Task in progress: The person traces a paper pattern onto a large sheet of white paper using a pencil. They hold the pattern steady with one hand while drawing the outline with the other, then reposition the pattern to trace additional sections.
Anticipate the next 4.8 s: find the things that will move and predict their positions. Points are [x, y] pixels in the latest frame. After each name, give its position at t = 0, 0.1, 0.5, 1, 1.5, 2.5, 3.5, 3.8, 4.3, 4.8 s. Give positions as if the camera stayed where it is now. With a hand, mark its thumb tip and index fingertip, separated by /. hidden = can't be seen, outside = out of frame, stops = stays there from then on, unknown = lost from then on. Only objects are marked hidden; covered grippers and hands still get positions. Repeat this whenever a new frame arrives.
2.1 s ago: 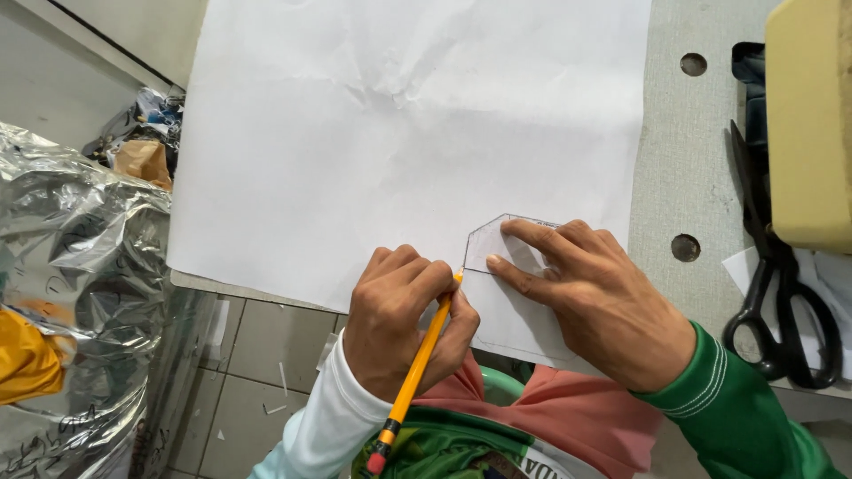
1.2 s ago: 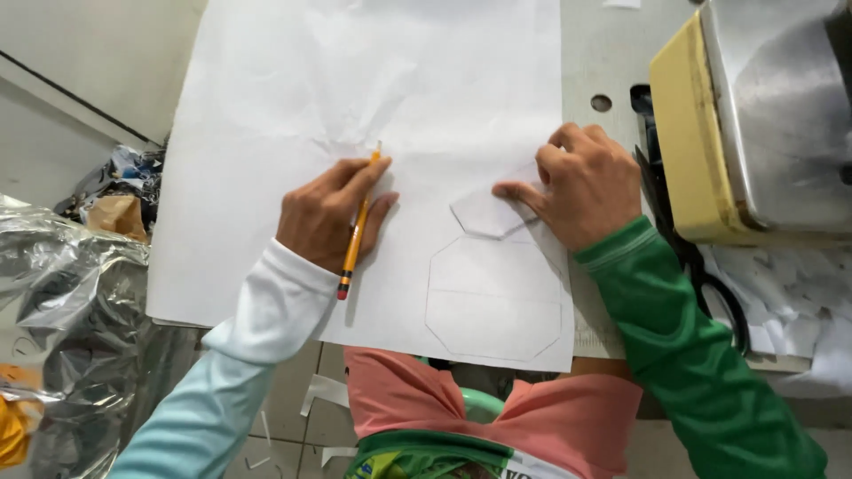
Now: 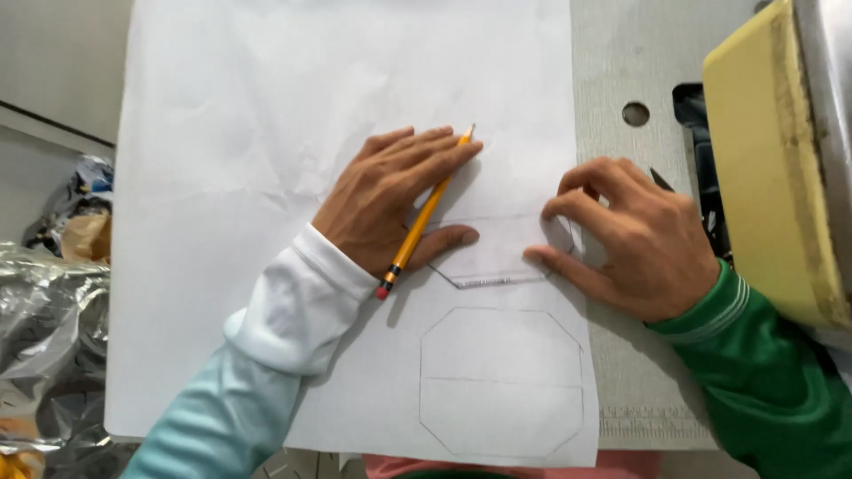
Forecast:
yellow pencil: [426, 213] [421, 209] [431, 236] [440, 261] [442, 274] stops
small paper pattern piece: [495, 250] [496, 254] [503, 265] [503, 263] [504, 272] stops
left hand: [479, 233]/[478, 144] [479, 241]/[477, 143] [477, 242]/[497, 171] [469, 250]/[517, 204] [473, 269]/[521, 218] [479, 276]/[520, 222] [477, 280]/[518, 225] [478, 279]/[520, 224] [479, 271]/[518, 223] [478, 270]/[519, 222]
right hand: [525, 252]/[557, 214] [528, 251]/[562, 219] [537, 271]/[560, 227] [535, 283]/[558, 231] [543, 294]/[562, 239] stops

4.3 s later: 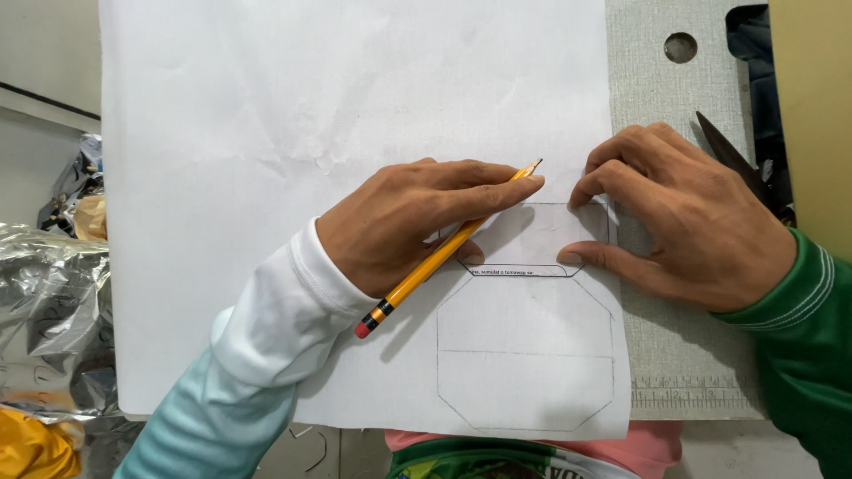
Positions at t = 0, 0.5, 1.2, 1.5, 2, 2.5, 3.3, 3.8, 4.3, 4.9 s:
yellow pencil: [449, 249] [448, 251] [449, 252] [449, 252] [449, 252] [448, 249] [455, 292] [446, 305] [442, 300] [443, 298]
left hand: [492, 240]/[536, 182] [491, 238]/[536, 182] [490, 246]/[536, 186] [493, 248]/[536, 186] [492, 242]/[538, 186] [489, 239]/[537, 183] [504, 285]/[560, 243] [505, 280]/[558, 271] stops

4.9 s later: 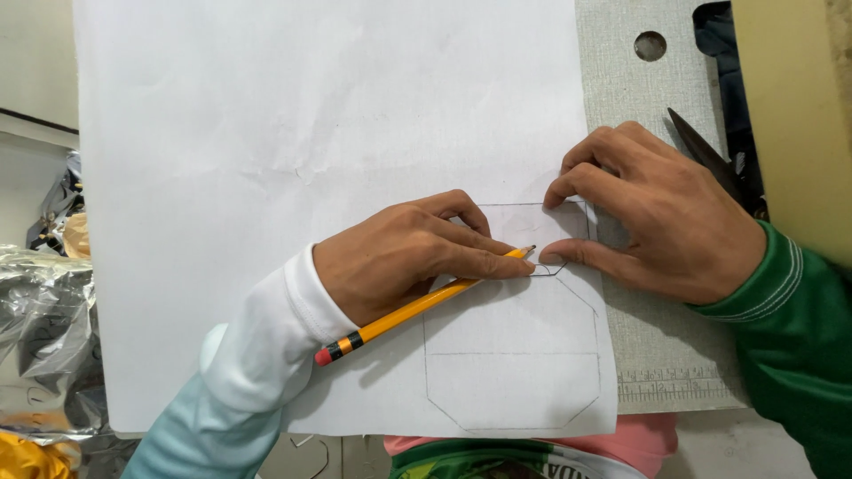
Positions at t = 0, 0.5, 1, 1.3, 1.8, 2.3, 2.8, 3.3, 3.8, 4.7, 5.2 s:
yellow pencil: [426, 303] [428, 303] [430, 304] [441, 302] [441, 298] [454, 318] [515, 379] hidden hidden [563, 250] [616, 243]
small paper pattern piece: [509, 237] [508, 238] [515, 236] [517, 240] [511, 239] [498, 241] [499, 239] [502, 243] [510, 244] [496, 275] [497, 250]
left hand: [485, 278]/[536, 265] [488, 286]/[538, 266] [492, 280]/[542, 266] [499, 276]/[548, 271] [503, 288]/[552, 281] [441, 259]/[530, 250] [454, 256]/[511, 233] [447, 259]/[506, 246] [444, 257]/[514, 250] [587, 390]/[530, 310] [589, 357]/[529, 260]
right hand: [546, 261]/[557, 201] [548, 262]/[558, 200] [545, 261]/[557, 202] [543, 257]/[552, 206] [535, 282]/[535, 248] [532, 260]/[535, 243] [640, 311]/[627, 313] [545, 258]/[545, 248] [534, 247]/[541, 249] [537, 273]/[532, 268] [562, 242]/[536, 238]

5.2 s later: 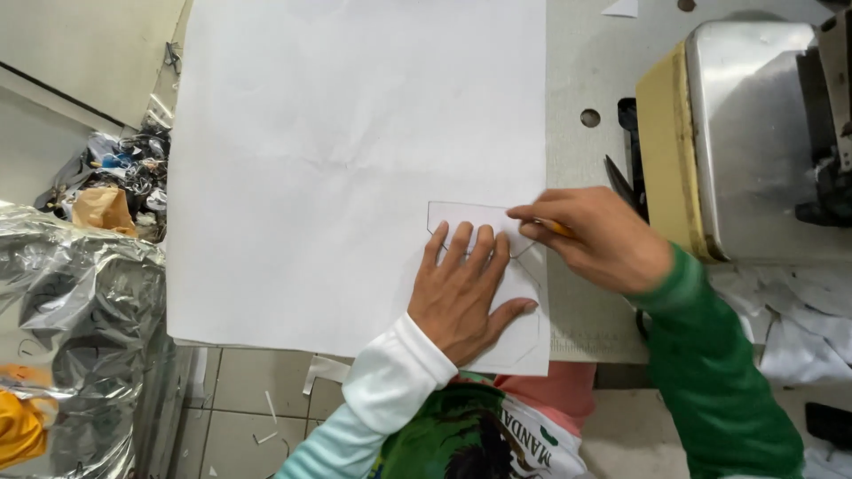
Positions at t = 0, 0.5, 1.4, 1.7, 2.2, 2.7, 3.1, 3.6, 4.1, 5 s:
yellow pencil: [556, 228] [713, 277] [526, 228] [526, 228] [531, 227] [602, 148] [526, 172] [521, 172] [558, 173] [629, 213]
left hand: [535, 304]/[503, 241] [536, 303]/[511, 235] [548, 309]/[512, 234] [547, 310]/[525, 234] [554, 310]/[527, 229] [556, 322]/[524, 233] [556, 327]/[521, 237] [557, 325]/[523, 235] [558, 324]/[529, 228] [557, 320]/[532, 226]
right hand: [524, 224]/[509, 222] [789, 292]/[784, 274] [546, 223]/[533, 210] [551, 227]/[534, 211] [543, 228]/[533, 208] [516, 156]/[508, 160] [466, 184]/[470, 183] [461, 183]/[466, 183] [490, 181]/[500, 183] [566, 205]/[572, 209]

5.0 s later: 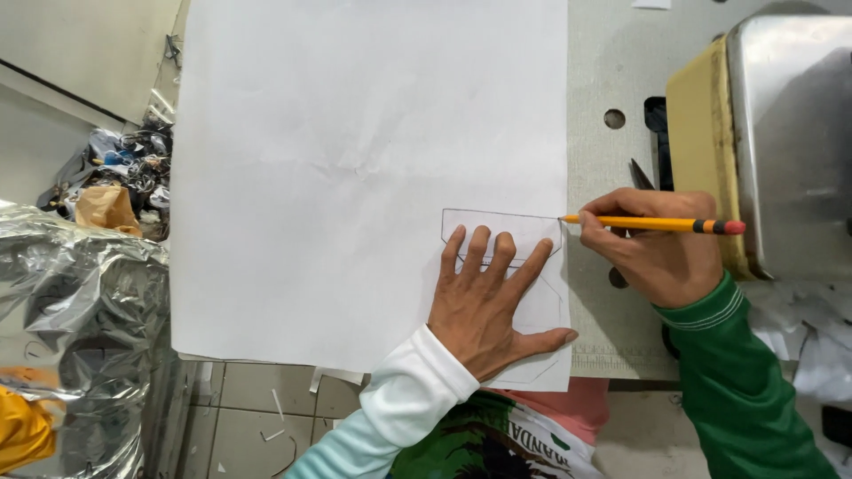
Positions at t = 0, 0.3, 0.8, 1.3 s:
yellow pencil: [651, 224] [644, 238] [576, 270] [564, 269]
left hand: [572, 335]/[547, 237] [574, 348]/[543, 249] [566, 342]/[546, 249] [465, 274]/[497, 265]
right hand: [583, 213]/[589, 217] [580, 226]/[585, 225] [553, 255]/[542, 241] [561, 254]/[540, 232]

